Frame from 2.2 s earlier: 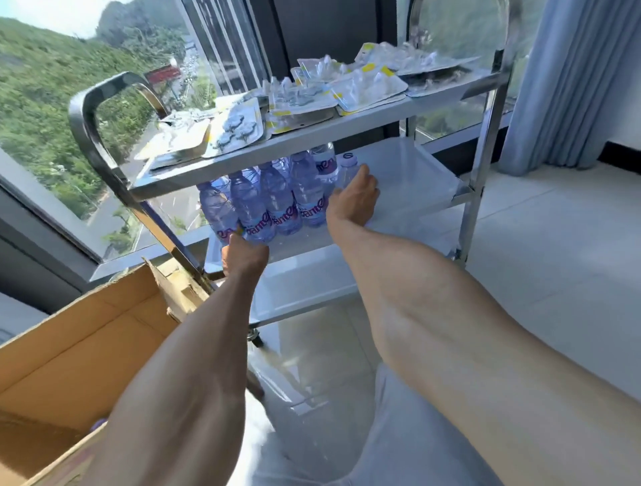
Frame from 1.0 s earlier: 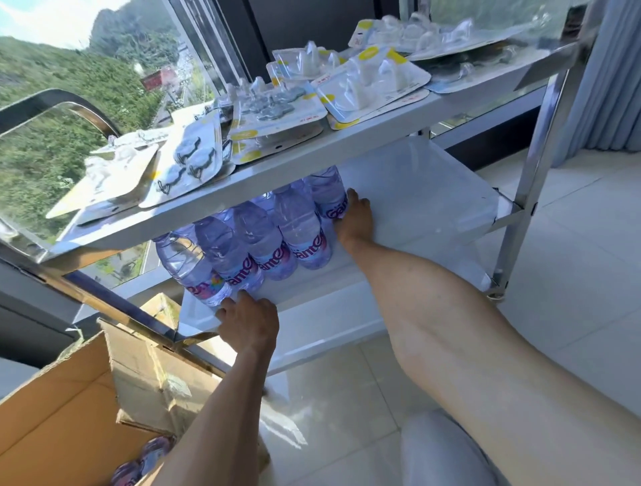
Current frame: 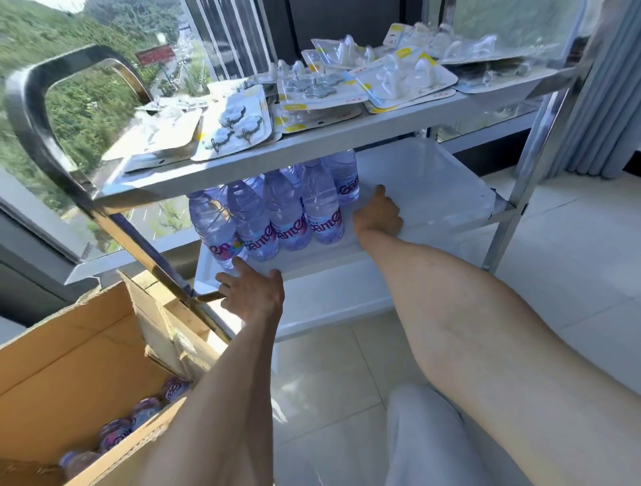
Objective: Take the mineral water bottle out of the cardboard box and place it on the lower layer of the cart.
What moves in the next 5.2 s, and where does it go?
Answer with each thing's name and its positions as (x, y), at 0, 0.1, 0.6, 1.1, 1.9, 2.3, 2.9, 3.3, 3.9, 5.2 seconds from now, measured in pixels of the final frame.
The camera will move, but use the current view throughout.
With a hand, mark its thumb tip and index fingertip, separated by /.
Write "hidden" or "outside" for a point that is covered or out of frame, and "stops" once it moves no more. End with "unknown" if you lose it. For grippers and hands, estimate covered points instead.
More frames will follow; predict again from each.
small Ganten water bottle: hidden hidden hidden hidden outside outside (104, 472) (108, 438) (27, 358) (374, 186)
left hand: (274, 271)/(240, 264) (268, 273)/(232, 265) (33, 375)/(34, 364) (54, 478)/(41, 473) (96, 470)/(81, 478) unknown
right hand: (363, 210)/(377, 194) (355, 209)/(369, 201) (26, 309)/(46, 306) (129, 390)/(141, 380) (154, 384)/(158, 374) unknown

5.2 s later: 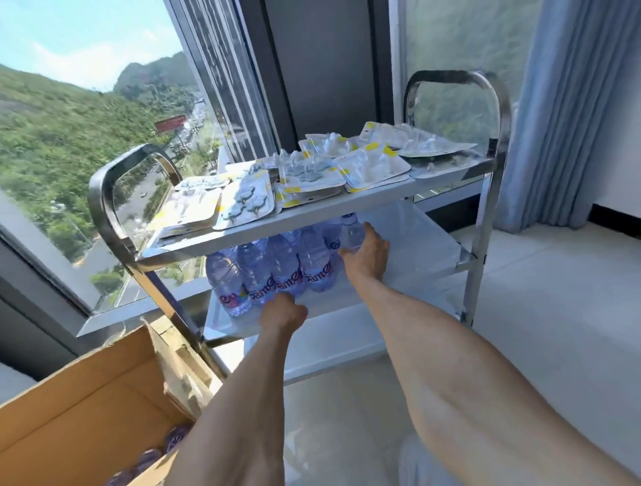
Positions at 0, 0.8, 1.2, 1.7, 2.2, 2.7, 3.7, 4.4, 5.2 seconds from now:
small Ganten water bottle: (354, 243) (346, 245) (341, 242) (339, 243) stops
left hand: (298, 309)/(293, 305) (293, 304)/(287, 291) (294, 300)/(288, 290) (291, 302)/(282, 299) (234, 334)/(229, 332) (50, 482)/(38, 484) unknown
right hand: (343, 248)/(363, 225) (342, 263)/(352, 257) (344, 260)/(354, 252) (341, 261)/(348, 254) (296, 283)/(302, 285) (61, 421)/(59, 411) unknown

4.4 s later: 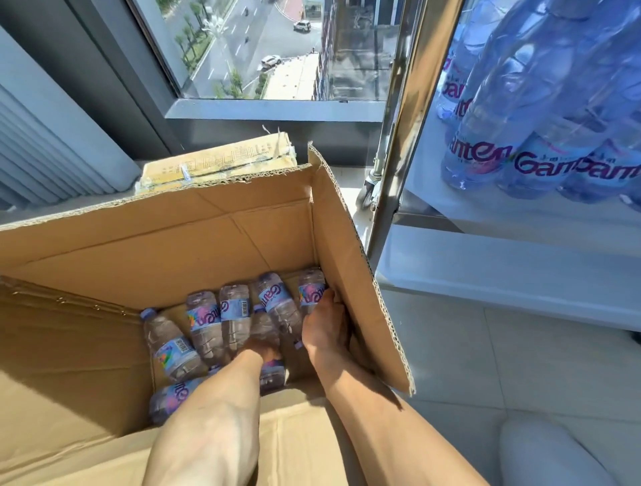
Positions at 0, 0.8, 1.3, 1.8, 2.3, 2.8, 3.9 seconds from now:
small Ganten water bottle: (266, 346) (262, 353) (198, 291) (201, 253) (494, 288) outside outside
left hand: (281, 354)/(271, 345) (274, 359)/(273, 358) (188, 332)/(205, 312) (187, 314)/(219, 289) (396, 257)/(370, 298) outside/(627, 247) (512, 253)/(474, 231)
right hand: (314, 311)/(326, 293) (317, 304)/(323, 300) (183, 236)/(234, 237) (142, 194)/(202, 185) (483, 226)/(518, 206) outside outside

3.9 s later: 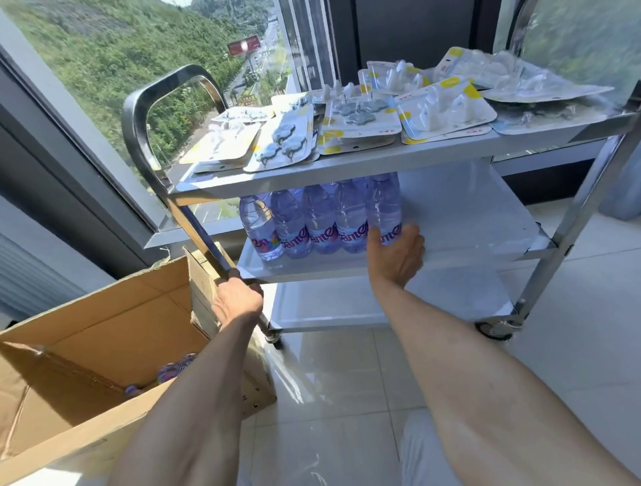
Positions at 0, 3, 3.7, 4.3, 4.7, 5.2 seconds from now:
small Ganten water bottle: hidden (144, 405) (109, 321) (141, 334) (248, 337) (416, 234)
left hand: (250, 288)/(237, 281) (152, 403)/(154, 399) (96, 285)/(121, 297) (117, 288)/(130, 305) (196, 307)/(180, 294) (342, 273)/(325, 248)
right hand: (373, 230)/(399, 228) (149, 321)/(164, 304) (87, 312)/(113, 308) (120, 309)/(140, 323) (232, 309)/(251, 304) (400, 238)/(432, 220)

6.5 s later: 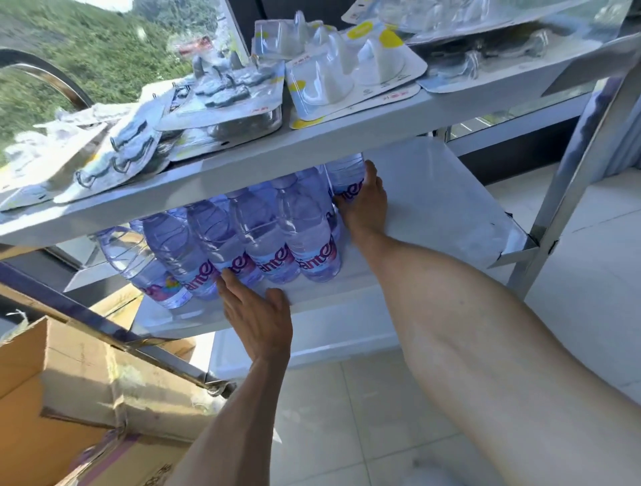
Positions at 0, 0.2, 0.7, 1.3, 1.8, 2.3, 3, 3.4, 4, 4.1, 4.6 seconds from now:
left hand: (270, 290)/(230, 269) (269, 288)/(228, 270) (264, 289)/(229, 268) (141, 360)/(132, 336) outside (38, 462)/(40, 464) (92, 470)/(91, 467) (78, 472)/(77, 462) outside outside outside
right hand: (336, 197)/(363, 167) (337, 186)/(364, 161) (358, 197)/(374, 172) (253, 282)/(263, 288) outside (113, 410)/(127, 396) (148, 417)/(158, 402) (117, 483)/(131, 461) (116, 433)/(126, 407) (111, 437)/(120, 405) (33, 472)/(57, 415)

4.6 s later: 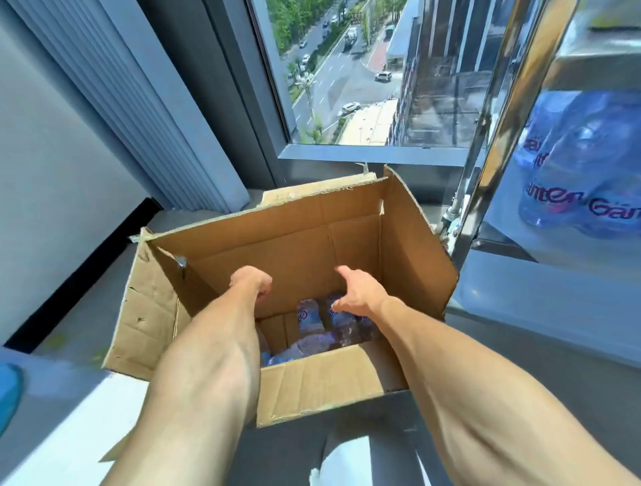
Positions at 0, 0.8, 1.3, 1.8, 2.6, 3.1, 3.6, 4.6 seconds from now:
small Ganten water bottle: (311, 319) (321, 332) (306, 336) (315, 295) (379, 277) outside outside outside
left hand: (266, 289)/(271, 291) (324, 323)/(324, 306) (316, 334)/(316, 326) (327, 299)/(322, 301) (388, 263)/(387, 282) outside outside outside
right hand: (333, 309)/(341, 269) (364, 298)/(367, 274) (364, 306)/(369, 285) (350, 291)/(354, 285) (391, 204)/(411, 211) outside outside outside

